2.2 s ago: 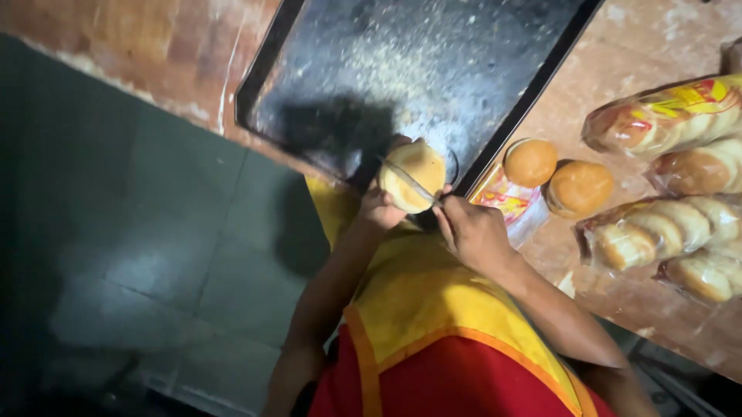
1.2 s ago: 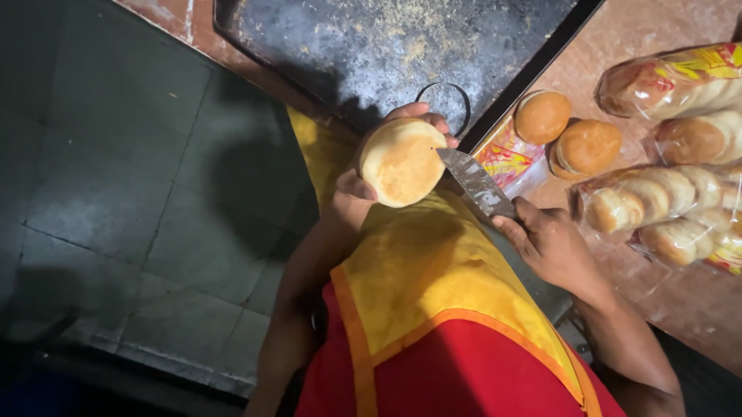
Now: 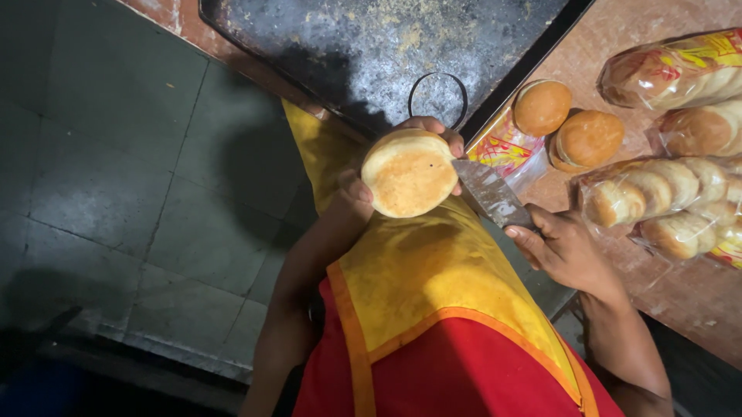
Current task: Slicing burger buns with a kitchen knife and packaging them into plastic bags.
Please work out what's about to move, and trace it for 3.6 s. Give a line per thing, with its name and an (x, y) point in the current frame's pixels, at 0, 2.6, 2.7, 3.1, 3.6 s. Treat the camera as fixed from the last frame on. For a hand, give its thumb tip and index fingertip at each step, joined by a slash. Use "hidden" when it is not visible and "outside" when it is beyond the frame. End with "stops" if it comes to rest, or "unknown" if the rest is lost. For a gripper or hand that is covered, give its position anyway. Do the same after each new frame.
sliced burger bun: (409, 174) (375, 96) (382, 93) (363, 96) (377, 85)
black-handled kitchen knife: (496, 199) hidden hidden (454, 65) (417, 96)
left hand: (369, 196)/(448, 124) (351, 76)/(386, 66) (352, 73)/(386, 63) (318, 85)/(365, 45) (324, 83)/(373, 24)

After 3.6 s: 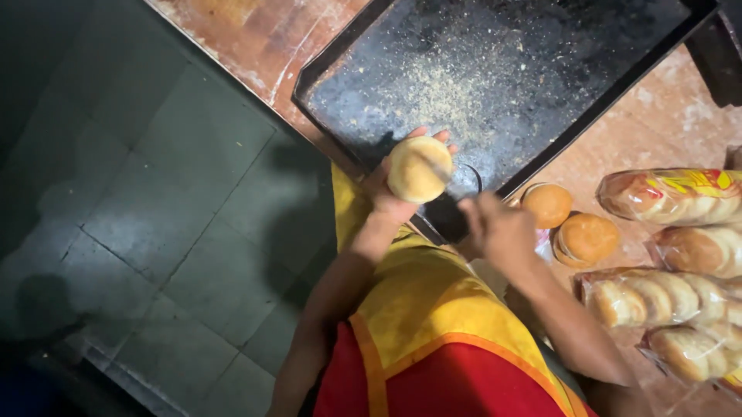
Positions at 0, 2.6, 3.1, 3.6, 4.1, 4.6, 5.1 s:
sliced burger bun: (420, 169) (440, 173) (429, 174) (392, 166) (369, 153) (390, 150) (389, 156)
black-handled kitchen knife: (450, 183) hidden hidden hidden (397, 185) (422, 163) (444, 163)
left hand: (381, 161)/(424, 128) (432, 144)/(459, 151) (415, 141)/(439, 141) (345, 142)/(395, 144) (336, 175)/(364, 106) (348, 153)/(384, 116) (341, 152)/(395, 120)

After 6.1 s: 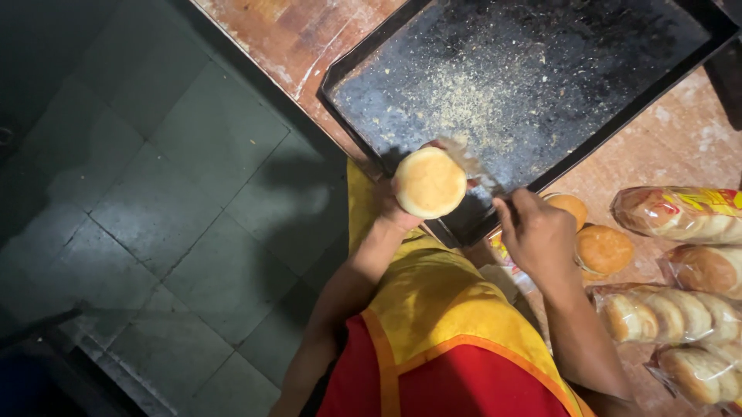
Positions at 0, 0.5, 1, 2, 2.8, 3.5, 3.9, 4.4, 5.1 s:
sliced burger bun: (430, 183) (439, 189) (439, 181) (474, 191) (460, 185) (466, 200) (611, 208) (599, 193) (599, 193)
black-handled kitchen knife: (478, 176) (486, 176) (503, 169) (534, 179) (510, 171) (525, 180) (694, 215) (706, 256) (509, 282)
left hand: (393, 174)/(441, 146) (409, 189)/(456, 152) (411, 166)/(458, 139) (431, 168)/(468, 168) (427, 176)/(454, 156) (453, 176)/(465, 177) (445, 176)/(455, 145) (448, 176)/(453, 167) (496, 243)/(522, 215)
right hand: (495, 201)/(514, 212) (497, 201)/(519, 216) (505, 197)/(519, 208) (518, 196)/(517, 192) (515, 204)/(525, 203) (485, 216)/(501, 188) (615, 214)/(656, 222) (667, 258)/(688, 259) (516, 300)/(522, 293)

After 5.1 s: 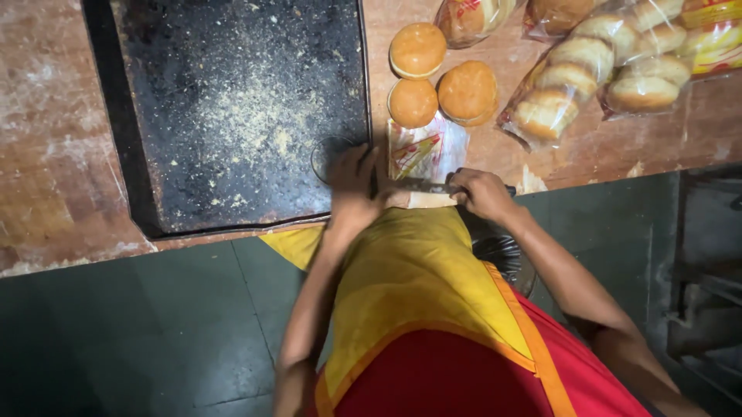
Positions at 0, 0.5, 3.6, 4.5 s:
black-handled kitchen knife: (438, 188) (450, 186) hidden (491, 178)
printed plastic bag: (424, 153) (424, 153) (377, 83) (367, 115)
left hand: (386, 188)/(375, 151) (363, 192)/(349, 152) (378, 146)/(381, 127) (351, 158)/(349, 154)
right hand: (457, 194)/(455, 185) (474, 180)/(469, 169) (389, 112)/(399, 105) (372, 179)/(390, 138)

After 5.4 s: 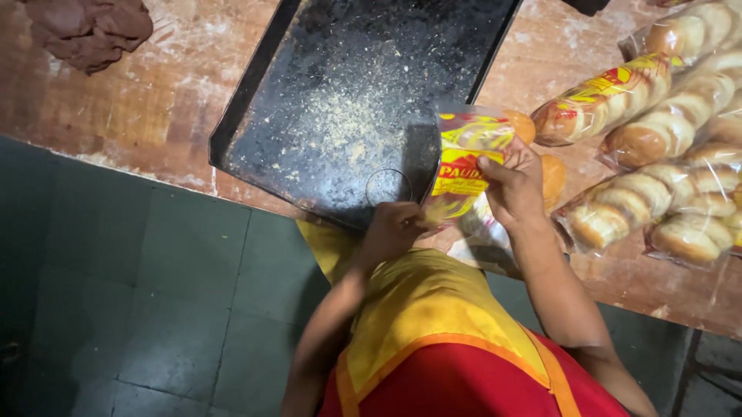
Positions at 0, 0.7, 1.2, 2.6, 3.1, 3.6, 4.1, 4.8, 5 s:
sliced burger bun: (521, 127) (521, 127) (521, 127) (521, 127) (521, 127) (521, 127) (521, 127) (477, 180) (446, 281)
printed plastic bag: (466, 164) (443, 205) (400, 214) (279, 216) (377, 195) (392, 165) (385, 180) (333, 138) (342, 140)
small burger bun: (490, 164) (490, 164) (490, 164) (490, 164) (490, 164) (490, 164) (466, 164) (461, 167) (460, 168)
left hand: (434, 225)/(417, 223) (392, 220)/(387, 212) (373, 199)/(377, 199) (258, 220)/(248, 223) (371, 212)/(372, 200) (377, 194)/(371, 186) (356, 190)/(357, 185) (302, 173)/(302, 154) (325, 154)/(319, 136)
right hand: (477, 161)/(485, 128) (472, 185)/(490, 202) (427, 243)/(446, 250) (373, 151)/(380, 115) (417, 222)/(412, 210) (438, 197)/(449, 186) (451, 181)/(468, 147) (502, 171)/(485, 150) (462, 278)/(427, 257)

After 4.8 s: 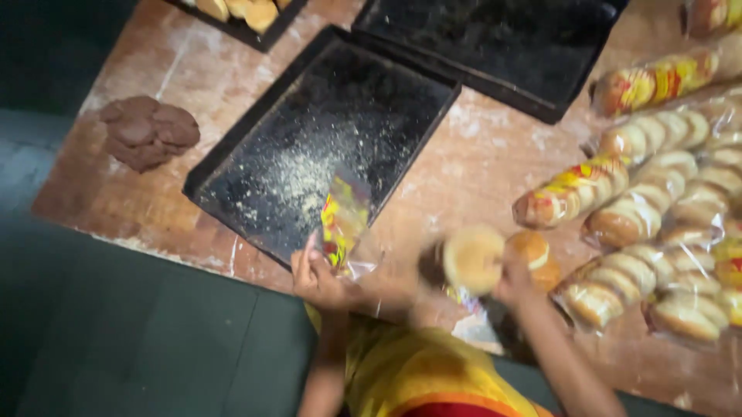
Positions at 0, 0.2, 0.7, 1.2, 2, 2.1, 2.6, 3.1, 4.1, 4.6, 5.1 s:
sliced burger bun: (473, 259) (448, 356) (414, 258) (417, 265) (422, 258) (428, 255) (419, 275) (412, 256) stops
printed plastic bag: (343, 222) (350, 224) (361, 226) (380, 238) (423, 256) (426, 249) (420, 278) (413, 265) (410, 260) (413, 269) (413, 256)
golden burger bun: (529, 250) (529, 250) (529, 250) (529, 250) (529, 250) (529, 250) (529, 250) (529, 250) (441, 269) hidden hidden
left hand: (316, 252)/(316, 236) (336, 235)/(331, 221) (385, 251)/(388, 236) (404, 277)/(404, 271) (457, 293)/(459, 289) (463, 292)/(462, 288) (416, 263)/(411, 246) (386, 273)/(371, 253) (415, 292)/(413, 280) (424, 292)/(421, 288) (424, 287)/(426, 283)
right hand: (493, 251)/(477, 233) (462, 351)/(428, 332) (441, 261)/(403, 245) (435, 251)/(414, 243) (436, 263)/(430, 253) (427, 267)/(421, 257) (411, 307)/(402, 298) (467, 290)/(463, 281) (456, 293)/(436, 242) (433, 306)/(433, 297) (417, 293)/(412, 289)

